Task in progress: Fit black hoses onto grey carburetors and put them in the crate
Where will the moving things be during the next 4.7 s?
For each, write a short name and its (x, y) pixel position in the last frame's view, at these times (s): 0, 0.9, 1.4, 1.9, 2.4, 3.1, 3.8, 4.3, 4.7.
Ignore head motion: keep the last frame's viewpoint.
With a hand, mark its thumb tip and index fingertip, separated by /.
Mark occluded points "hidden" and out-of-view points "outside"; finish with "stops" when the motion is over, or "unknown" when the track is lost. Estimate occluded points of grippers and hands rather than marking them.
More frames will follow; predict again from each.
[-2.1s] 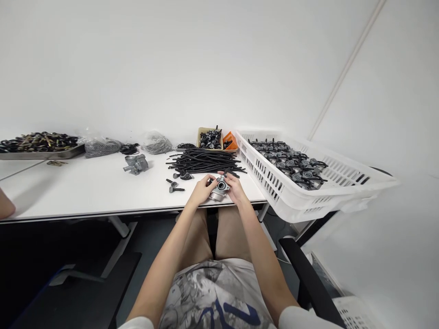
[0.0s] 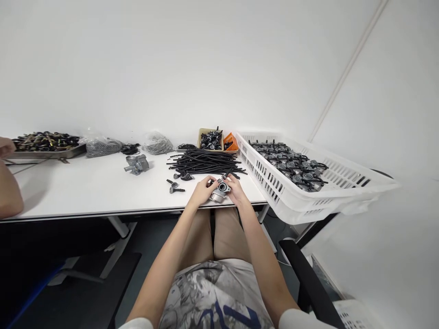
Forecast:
grey metal carburetor: (220, 189) (220, 189) (220, 189) (220, 188) (220, 189) (202, 177) stops
black rubber hose: hidden hidden hidden hidden hidden hidden (247, 156) (247, 175) (243, 171)
left hand: (219, 181)/(218, 182) (219, 181)/(218, 182) (219, 181)/(218, 182) (219, 181)/(218, 182) (219, 181)/(218, 182) (192, 168)/(207, 171) (196, 169)/(195, 166) (198, 170)/(196, 168) (200, 170)/(197, 168)
right hand: (222, 178)/(224, 176) (223, 178)/(222, 177) (223, 177)/(221, 178) (222, 177)/(220, 178) (224, 176)/(220, 177) (221, 169)/(217, 166) (237, 158)/(237, 159) (218, 177)/(218, 178) (218, 177)/(219, 181)

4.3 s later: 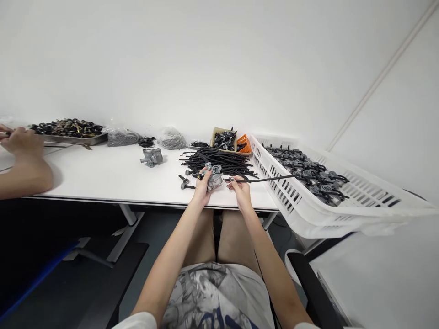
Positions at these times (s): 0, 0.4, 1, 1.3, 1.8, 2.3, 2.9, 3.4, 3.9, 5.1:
grey metal carburetor: (213, 176) (213, 176) (213, 176) (213, 176) (214, 177) (214, 177) (220, 179) (217, 182) (220, 187) (215, 177)
black rubber hose: (261, 180) (258, 175) (258, 177) (260, 184) (258, 190) (260, 197) (232, 164) (217, 163) (224, 166) (223, 179)
left hand: (211, 169)/(209, 167) (213, 169)/(209, 167) (216, 170)/(209, 168) (215, 170)/(207, 168) (217, 171)/(209, 167) (217, 171)/(208, 167) (220, 173)/(216, 169) (204, 166)/(218, 170) (214, 170)/(219, 177) (218, 172)/(210, 166)
right hand: (230, 178)/(230, 180) (231, 179)/(231, 182) (227, 183)/(228, 186) (223, 183)/(227, 186) (223, 185)/(228, 188) (223, 185)/(227, 187) (225, 183)/(231, 180) (225, 186)/(224, 172) (225, 196)/(224, 173) (228, 183)/(228, 182)

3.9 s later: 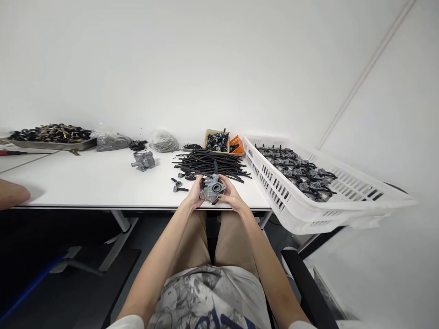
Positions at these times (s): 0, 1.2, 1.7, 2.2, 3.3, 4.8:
grey metal carburetor: (212, 188) (207, 179) (208, 177) hidden (214, 182) (212, 188)
black rubber hose: (215, 167) (216, 180) (216, 180) (215, 181) (215, 166) (215, 174)
left hand: (206, 171)/(211, 178) (210, 174)/(202, 168) (210, 174)/(203, 168) unknown
right hand: (217, 197)/(216, 174) (220, 184)/(221, 183) (218, 185)/(220, 185) (218, 186)/(221, 186) (216, 186)/(218, 173) (215, 172)/(214, 169)

